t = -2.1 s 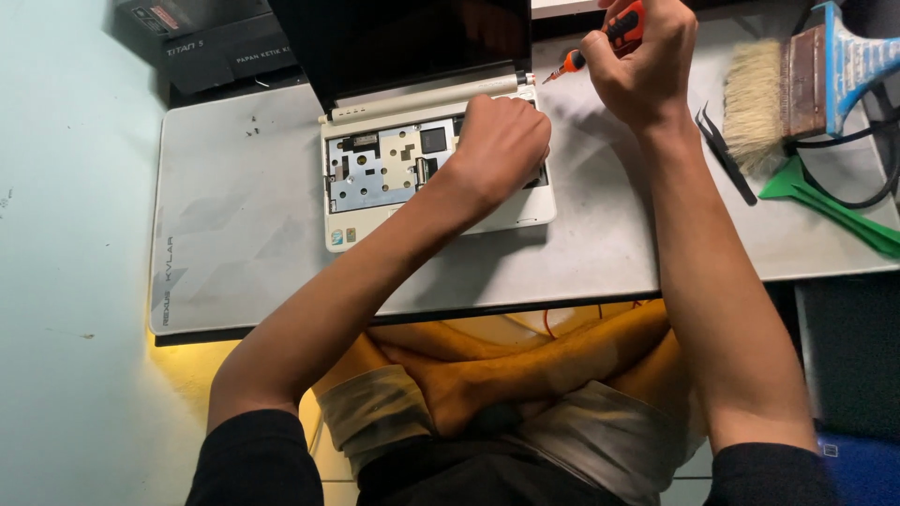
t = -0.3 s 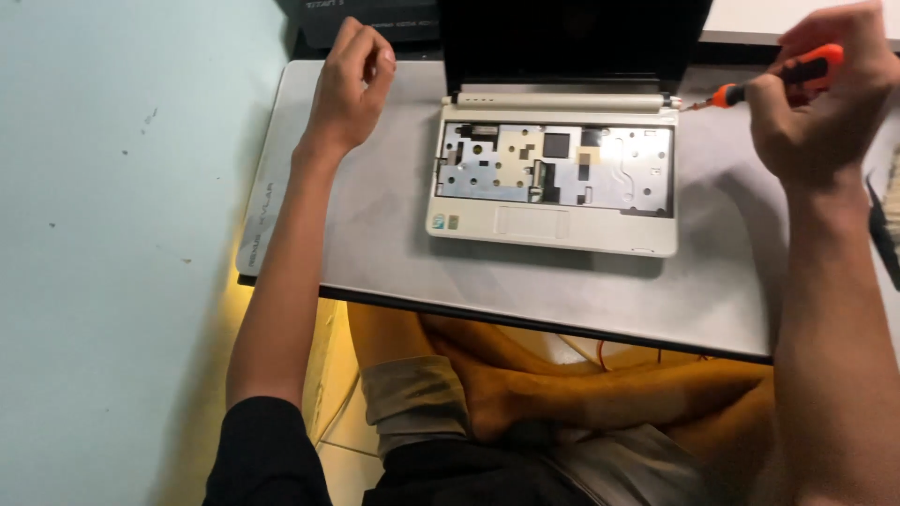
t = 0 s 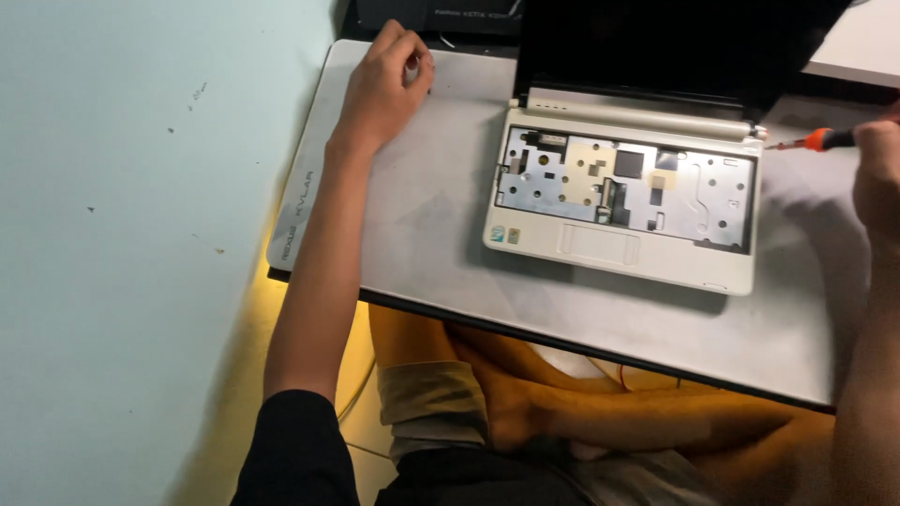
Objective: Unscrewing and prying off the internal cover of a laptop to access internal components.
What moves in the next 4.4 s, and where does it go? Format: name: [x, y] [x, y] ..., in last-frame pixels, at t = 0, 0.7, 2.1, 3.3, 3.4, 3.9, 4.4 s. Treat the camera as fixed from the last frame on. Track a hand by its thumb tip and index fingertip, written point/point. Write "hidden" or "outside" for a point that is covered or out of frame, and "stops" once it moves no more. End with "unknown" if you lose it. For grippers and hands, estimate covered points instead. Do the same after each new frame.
orange and black screwdriver: [847, 138] hidden [786, 164] stops
left hand: [426, 61]/[420, 70] [440, 86]/[440, 66] [567, 111]/[556, 103] [571, 112]/[563, 100] stops

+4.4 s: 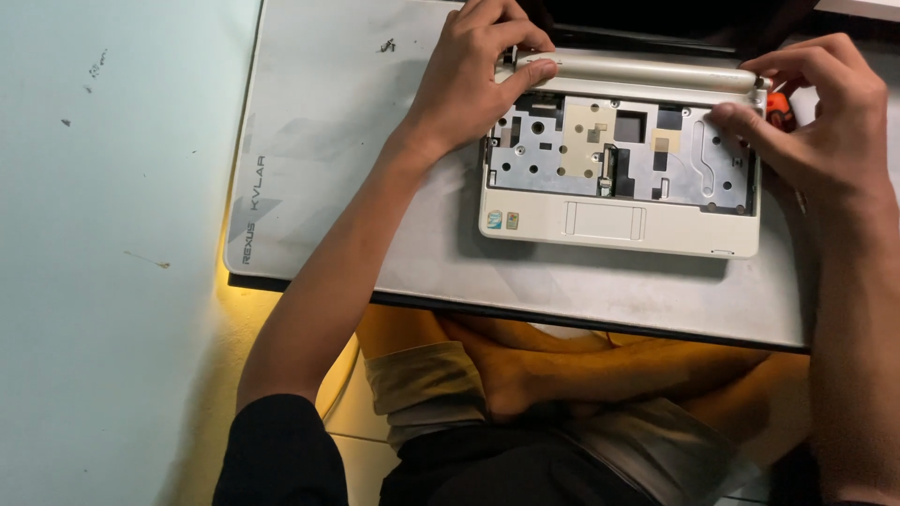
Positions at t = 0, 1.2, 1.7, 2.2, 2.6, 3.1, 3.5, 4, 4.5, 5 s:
right hand: [716, 104]/[749, 68] [703, 102]/[744, 74] [705, 117]/[757, 79] [704, 108]/[753, 77] [702, 107]/[746, 79] [724, 78]/[749, 76] [717, 77]/[754, 83] [722, 75]/[759, 75] stops

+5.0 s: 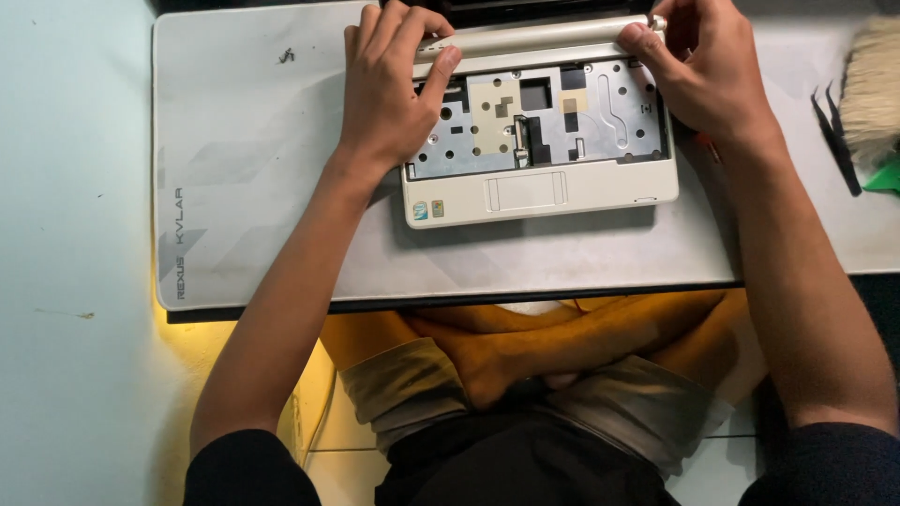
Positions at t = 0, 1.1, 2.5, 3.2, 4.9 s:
white laptop top cover with metal plate and touchpad: [537, 122] [540, 120] [528, 122] [534, 121] [559, 3]
left hand: [452, 51]/[448, 43] [407, 45]/[402, 56] [451, 50]/[411, 43] [444, 56]/[402, 52] [405, 21]/[420, 48]
right hand: [624, 28]/[657, 27] [598, 67]/[637, 23] [614, 81]/[678, 124] [619, 91]/[665, 111] outside

